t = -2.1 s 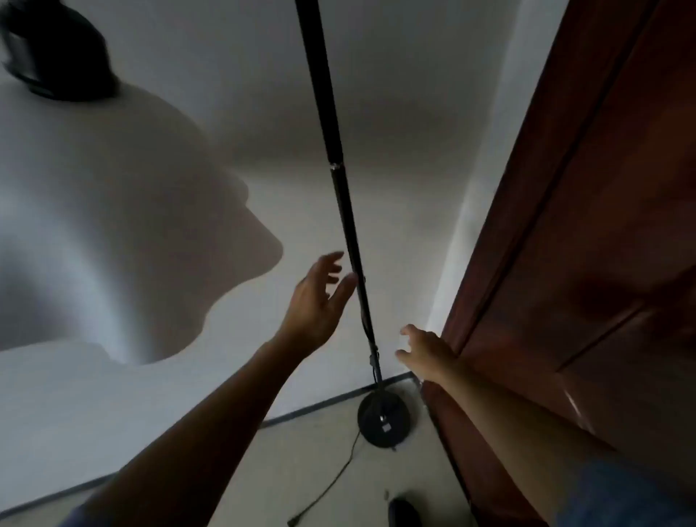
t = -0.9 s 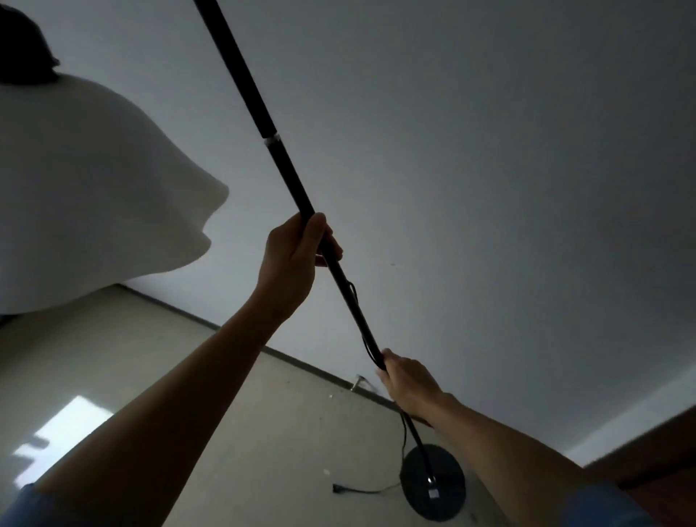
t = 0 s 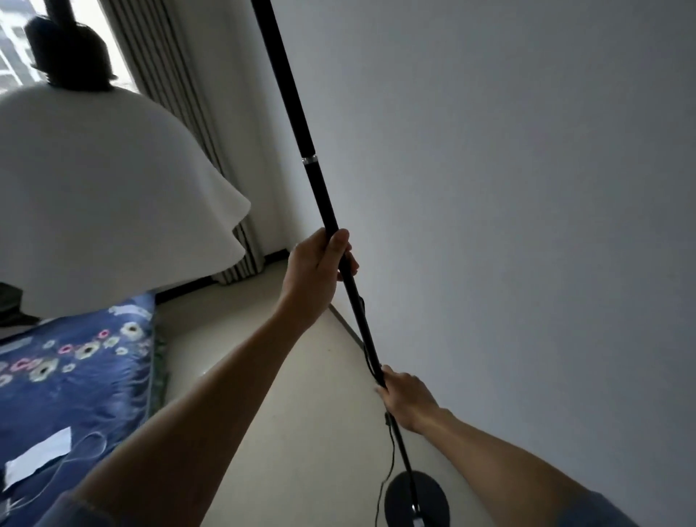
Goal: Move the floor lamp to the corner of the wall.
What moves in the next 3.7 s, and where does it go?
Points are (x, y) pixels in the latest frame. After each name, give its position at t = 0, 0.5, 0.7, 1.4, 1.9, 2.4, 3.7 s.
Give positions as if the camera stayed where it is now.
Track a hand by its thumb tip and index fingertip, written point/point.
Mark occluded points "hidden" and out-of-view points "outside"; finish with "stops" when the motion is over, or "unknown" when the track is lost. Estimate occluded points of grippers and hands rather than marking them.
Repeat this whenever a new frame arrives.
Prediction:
black floor lamp with white shade: (336, 241) (255, 185) (238, 168) (232, 149) (221, 143) (235, 141) (239, 143)
black power cord with inline switch: (391, 446) (310, 326) (287, 297) (264, 237) (248, 214) (252, 198) (251, 184)
left hand: (344, 231)/(351, 252) (255, 174)/(260, 188) (237, 158)/(243, 170) (231, 137)/(234, 147) (219, 134)/(222, 142) (234, 132)/(236, 139) (238, 136)/(239, 141)
right hand: (376, 384)/(383, 382) (298, 288)/(304, 288) (280, 262)/(284, 262) (256, 216)/(260, 217) (242, 199)/(246, 200) (248, 185)/(251, 187) (246, 172)/(248, 174)

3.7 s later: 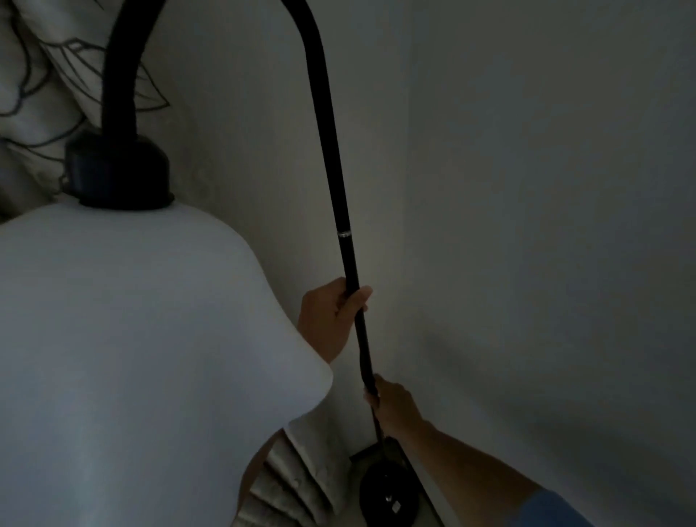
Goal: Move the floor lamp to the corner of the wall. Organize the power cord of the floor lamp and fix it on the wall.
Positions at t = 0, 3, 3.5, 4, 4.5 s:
black floor lamp with white shade: (355, 291) (338, 321) stops
black power cord with inline switch: (377, 429) (426, 521) outside (369, 521) (359, 394)
right hand: (365, 388)/(366, 383) (424, 462)/(429, 506) outside outside/(386, 520) (369, 388)/(368, 356)

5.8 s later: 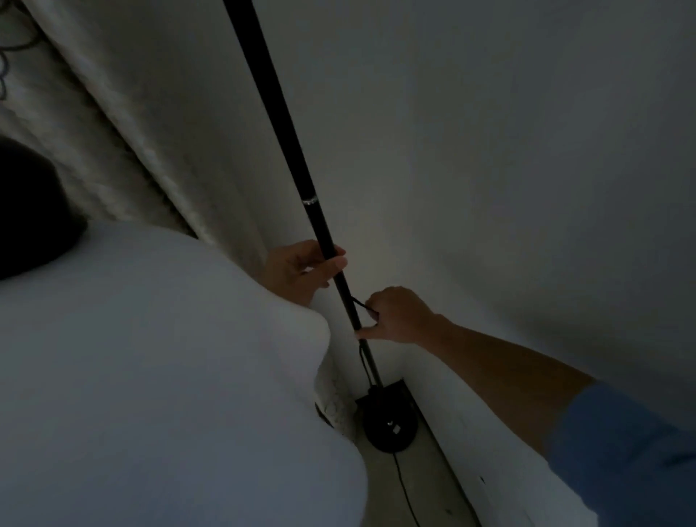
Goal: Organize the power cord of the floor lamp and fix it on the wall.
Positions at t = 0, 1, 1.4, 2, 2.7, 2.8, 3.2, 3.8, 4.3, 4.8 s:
black power cord with inline switch: (365, 342) (470, 428) (483, 519) (445, 455) (431, 460) (427, 462) (440, 450) (453, 431) (454, 434) (460, 439)
left hand: (341, 259)/(342, 249) (343, 291)/(342, 287) (350, 397)/(348, 413) (367, 472)/(369, 476) (431, 438)/(439, 438) (426, 432)/(432, 430) (434, 428)/(433, 433) (454, 416)/(457, 415) stops
right hand: (356, 335)/(383, 325) (466, 425)/(483, 464) (487, 450)/(487, 486) (439, 481)/(444, 501) (437, 480)/(435, 493) (438, 484)/(438, 493) (458, 455)/(460, 458) (463, 434)/(471, 436) (462, 439)/(467, 437) (467, 441)/(473, 441)

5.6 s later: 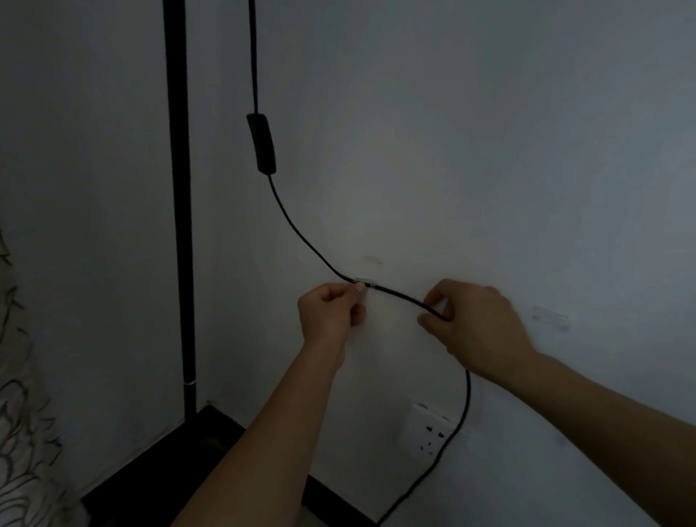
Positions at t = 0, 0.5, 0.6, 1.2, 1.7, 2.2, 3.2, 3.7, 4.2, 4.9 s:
black power cord with inline switch: (394, 292) (439, 302) (447, 294) (471, 291) (468, 276) (463, 299) (469, 290) (470, 297) (467, 304) (470, 313)
left hand: (362, 285)/(359, 293) (370, 298)/(372, 307) (388, 303)/(389, 313) (485, 295)/(493, 304) (534, 306)/(538, 315) (530, 316)/(524, 329) (528, 322)/(530, 328) (508, 447)/(503, 447) (534, 455)/(526, 488) (558, 446)/(552, 455)
right hand: (416, 311)/(425, 303) (526, 351)/(536, 352) (529, 339)/(540, 345) (582, 354)/(590, 359) (583, 323)/(572, 321) (584, 311)/(581, 312) (567, 452)/(578, 470) (594, 435)/(595, 450) (601, 418)/(609, 429) (608, 383)/(621, 398)

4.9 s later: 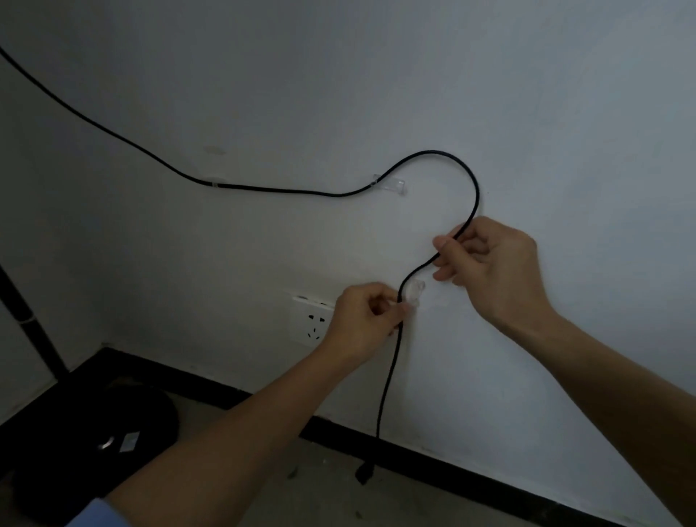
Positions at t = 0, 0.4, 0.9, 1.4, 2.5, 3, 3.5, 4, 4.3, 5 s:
black power cord with inline switch: (321, 195) (324, 194) (323, 193) (325, 195) (326, 167) (325, 165) (335, 169) (332, 165) (333, 193) (342, 190)
left hand: (408, 303)/(404, 312) (405, 307)/(409, 320) (415, 307)/(417, 328) (388, 320)/(390, 326) (327, 326)/(324, 324) (307, 230)/(292, 210) (314, 309)/(308, 306) (361, 174)/(357, 170) (362, 192)/(357, 194) (356, 188)/(348, 186)
right hand: (437, 238)/(445, 247) (425, 241)/(436, 253) (429, 244)/(441, 252) (427, 249)/(442, 260) (406, 243)/(421, 221) (422, 212)/(419, 213) (406, 237)/(411, 226) (402, 201)/(407, 188) (404, 194)/(405, 187) (403, 206)/(407, 191)

